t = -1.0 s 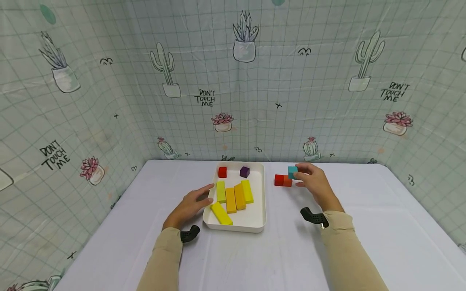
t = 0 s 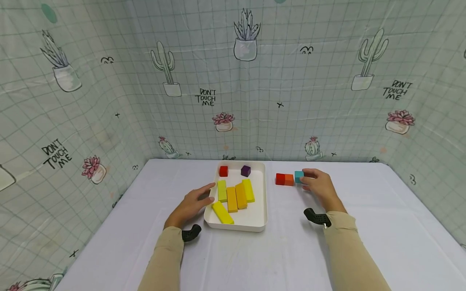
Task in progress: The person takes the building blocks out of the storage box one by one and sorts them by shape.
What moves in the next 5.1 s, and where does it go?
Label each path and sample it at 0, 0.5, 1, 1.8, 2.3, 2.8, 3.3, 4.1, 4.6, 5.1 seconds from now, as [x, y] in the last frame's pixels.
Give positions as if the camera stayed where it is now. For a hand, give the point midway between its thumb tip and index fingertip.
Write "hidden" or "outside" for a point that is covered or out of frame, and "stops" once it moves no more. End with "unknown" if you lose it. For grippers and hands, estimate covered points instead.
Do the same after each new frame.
right hand: [302, 174] [302, 177] [302, 177] [302, 176] [305, 173] [301, 170] [292, 169] [281, 171] [265, 172] [257, 165]

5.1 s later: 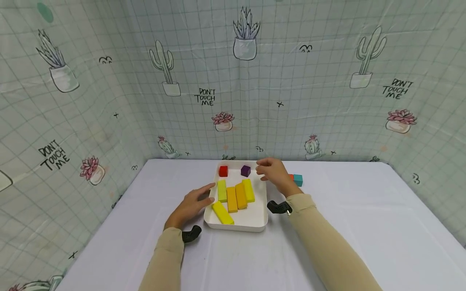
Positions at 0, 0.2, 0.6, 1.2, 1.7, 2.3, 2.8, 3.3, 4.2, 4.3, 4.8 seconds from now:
right hand: [257, 165] [255, 164] [253, 165] [252, 166] [249, 167] [248, 168] [247, 170] [247, 172] [247, 167] [248, 165] [251, 162]

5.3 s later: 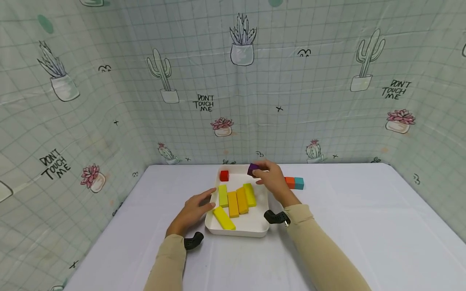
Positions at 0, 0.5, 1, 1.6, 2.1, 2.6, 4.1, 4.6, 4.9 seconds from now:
purple cube: [253, 170] [257, 172] [263, 174] [272, 174] [276, 173] [285, 174] [308, 176] [310, 178] [311, 179]
right hand: [255, 167] [258, 170] [265, 171] [274, 170] [278, 170] [287, 170] [309, 171] [312, 174] [312, 175]

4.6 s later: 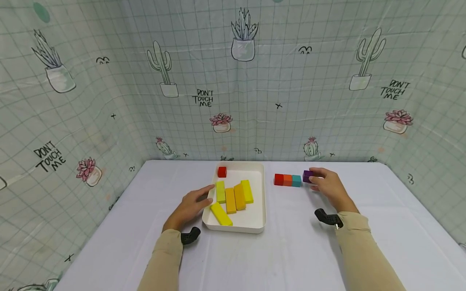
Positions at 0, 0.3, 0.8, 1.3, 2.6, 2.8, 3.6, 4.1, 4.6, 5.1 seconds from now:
right hand: [310, 172] [310, 173] [309, 174] [308, 177] [309, 176] [311, 172] [299, 165] [285, 167] [270, 166] [255, 165]

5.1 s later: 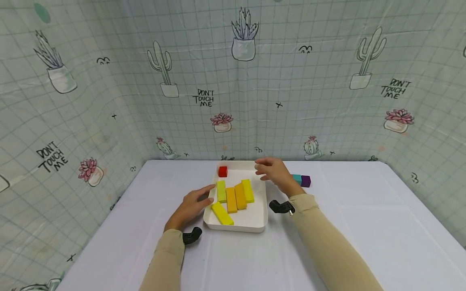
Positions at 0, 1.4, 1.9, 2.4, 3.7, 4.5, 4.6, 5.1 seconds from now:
red cube: [222, 171] [222, 171] [222, 171] [222, 171] [223, 174] [232, 167] stops
right hand: [256, 164] [236, 166] [233, 167] [229, 170] [227, 173] [234, 165] stops

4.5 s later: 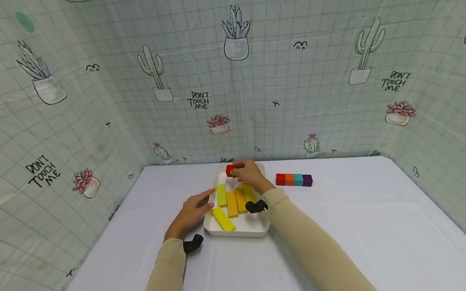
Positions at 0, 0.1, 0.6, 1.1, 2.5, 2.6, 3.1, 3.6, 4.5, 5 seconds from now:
red cube: [231, 171] [231, 170] [233, 171] [237, 172] [255, 172] [257, 172] [271, 172] [282, 171] [301, 167] [312, 168]
right hand: [233, 168] [234, 167] [236, 168] [239, 170] [257, 169] [259, 169] [273, 169] [285, 168] [303, 164] [315, 163]

